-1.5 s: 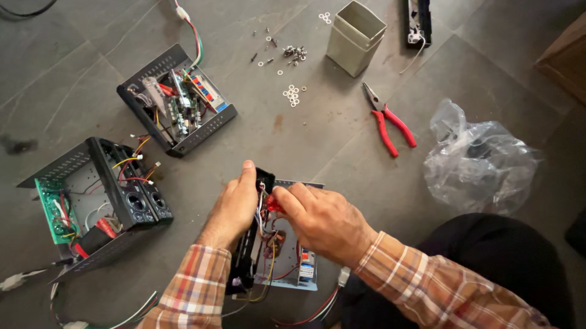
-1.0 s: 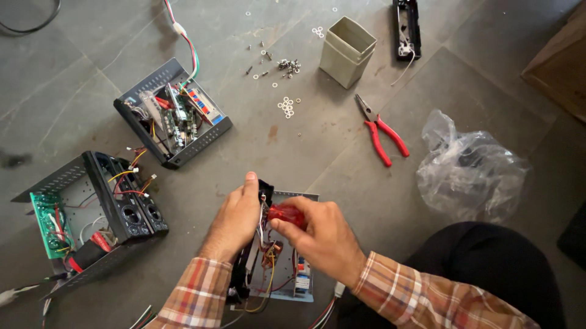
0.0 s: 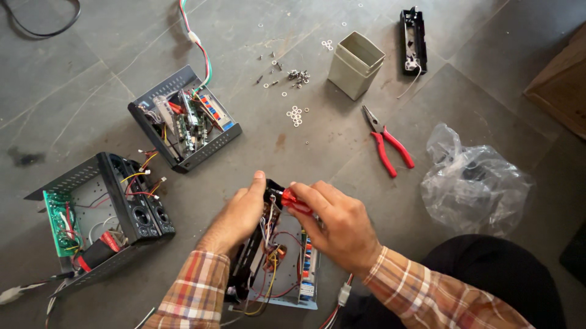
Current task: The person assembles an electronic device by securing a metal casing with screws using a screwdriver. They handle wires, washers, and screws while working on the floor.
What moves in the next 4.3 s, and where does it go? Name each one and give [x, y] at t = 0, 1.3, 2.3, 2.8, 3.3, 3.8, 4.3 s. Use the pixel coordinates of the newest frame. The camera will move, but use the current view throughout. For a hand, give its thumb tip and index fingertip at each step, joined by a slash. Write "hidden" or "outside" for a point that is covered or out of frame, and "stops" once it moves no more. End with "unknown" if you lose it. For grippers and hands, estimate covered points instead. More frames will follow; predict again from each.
stubby red-handled screwdriver: [292, 199] [305, 199] [290, 203] [296, 208] [303, 203] stops
left hand: [258, 173]/[269, 207] [251, 171]/[257, 193] [254, 173]/[270, 211] [257, 172]/[266, 210] [259, 172]/[269, 207] [267, 173]/[271, 192] [272, 179]/[259, 188]
right hand: [291, 212]/[293, 186] [297, 209]/[305, 189] [301, 212]/[294, 188] [291, 217]/[298, 193] [294, 213]/[302, 199] [298, 206]/[296, 206] [300, 201]/[295, 208]

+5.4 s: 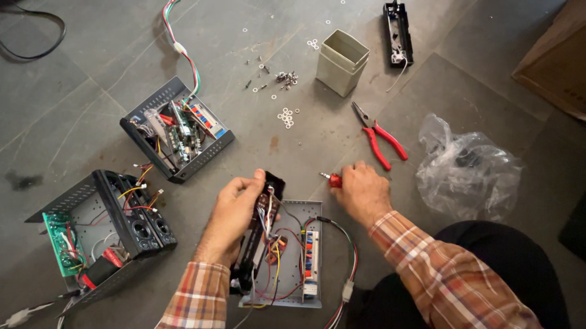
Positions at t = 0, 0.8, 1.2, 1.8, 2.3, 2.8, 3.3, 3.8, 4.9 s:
black front panel with wires: [256, 233] [269, 229] [270, 226] [279, 224] [270, 223] [272, 223] [244, 212] [242, 216] [242, 220]
left hand: [261, 172]/[266, 192] [285, 183]/[284, 207] [284, 180]/[283, 209] [292, 181]/[282, 209] [286, 179]/[280, 189] [285, 178]/[282, 189] [250, 170]/[241, 176] [250, 171]/[242, 178] [244, 172]/[241, 182]
right hand: [332, 190]/[346, 179] [304, 182]/[292, 178] [305, 177]/[293, 173] [315, 179]/[300, 174] [308, 172]/[295, 171] [308, 175]/[293, 171] [277, 260]/[285, 260] [263, 312]/[251, 283] [260, 310]/[243, 292]

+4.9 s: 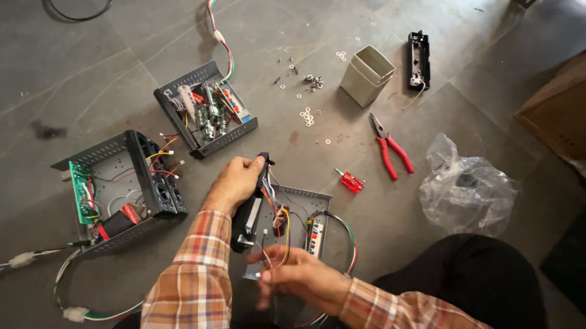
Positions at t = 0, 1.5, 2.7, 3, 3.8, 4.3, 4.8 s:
black front panel with wires: [251, 205] [239, 231] [241, 230] [239, 231] [244, 234] [243, 233] [252, 230]
grey vented metal casing with electronics: [291, 228] [291, 228] [291, 228] [291, 228] [286, 243] [289, 245] [298, 239]
left hand: [260, 160]/[253, 170] [254, 187]/[248, 177] [253, 194]/[251, 178] [250, 192]/[247, 178] [253, 199]/[248, 183] [252, 198]/[249, 178] [255, 206]/[250, 179]
right hand: [268, 279]/[251, 264] [254, 264]/[256, 255] [290, 285]/[310, 231] [285, 312]/[288, 260] [299, 197]/[296, 191] [309, 201]/[300, 190] [323, 204]/[308, 190]

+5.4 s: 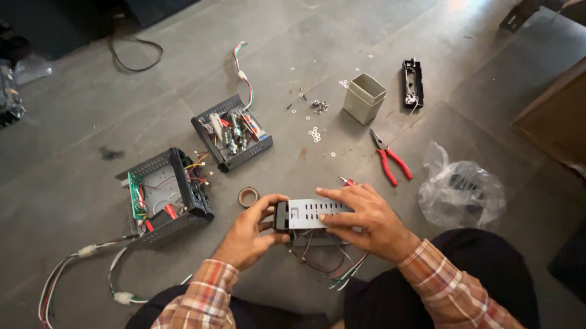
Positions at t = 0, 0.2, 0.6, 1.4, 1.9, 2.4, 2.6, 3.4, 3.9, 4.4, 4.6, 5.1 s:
black front panel with wires: [281, 218] [285, 220] [284, 215] [284, 232] [285, 187] [284, 191] [287, 187] [292, 183] [300, 189] [301, 189] [301, 190] [296, 194]
grey vented metal casing with electronics: [316, 219] [318, 223] [319, 220] [323, 231] [316, 197] [318, 197] [320, 192] [336, 185] [346, 186] [347, 185] [347, 186] [337, 190]
left hand: [287, 241]/[286, 203] [291, 243]/[290, 204] [296, 240]/[291, 201] [299, 177]/[306, 189] [285, 179]/[295, 177] [292, 184]/[298, 182] [295, 180]/[299, 176] [301, 169]/[303, 169] [310, 173]/[309, 176] [311, 173]/[309, 175] [311, 175]/[309, 177] [278, 184]/[307, 187]
right hand: [331, 231]/[324, 219] [331, 238]/[322, 226] [327, 234]/[321, 223] [331, 194]/[329, 183] [324, 201]/[321, 191] [320, 216]/[316, 198] [319, 216]/[317, 195] [337, 127]/[338, 120] [331, 98]/[325, 96] [333, 98]/[328, 100] [327, 98]/[327, 95] [321, 101]/[325, 99]

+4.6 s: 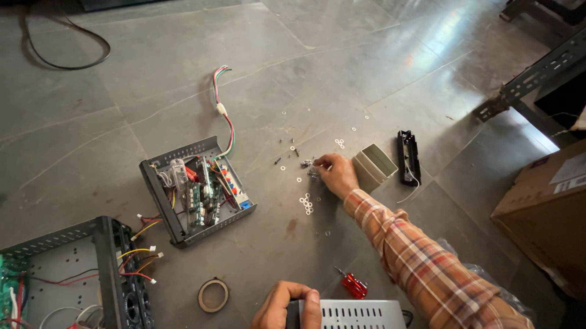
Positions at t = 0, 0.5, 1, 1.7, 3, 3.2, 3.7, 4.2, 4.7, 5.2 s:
black front panel with wires: [293, 315] outside outside outside outside outside outside outside outside outside
grey vented metal casing with electronics: [355, 315] outside outside outside outside outside outside outside outside outside
left hand: [308, 293]/[303, 294] [274, 327]/[305, 316] outside/[294, 314] [281, 328]/[300, 313] [276, 325]/[300, 317] [273, 327]/[297, 317] outside outside outside outside
right hand: [316, 168]/[316, 163] [309, 169]/[313, 167] [315, 168]/[313, 163] [308, 166]/[303, 162] [302, 169]/[304, 166] [341, 211]/[336, 211] [360, 302]/[353, 300] [357, 313]/[353, 308] outside outside

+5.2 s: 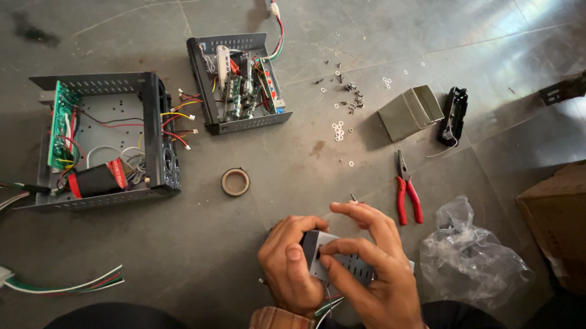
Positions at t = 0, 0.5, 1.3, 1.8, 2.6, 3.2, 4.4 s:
right hand: [328, 262]/[328, 250] [328, 262]/[329, 250] [327, 265]/[331, 251] [367, 251]/[369, 239] [335, 258]/[332, 247] [329, 264]/[327, 252] [330, 262]/[333, 250]

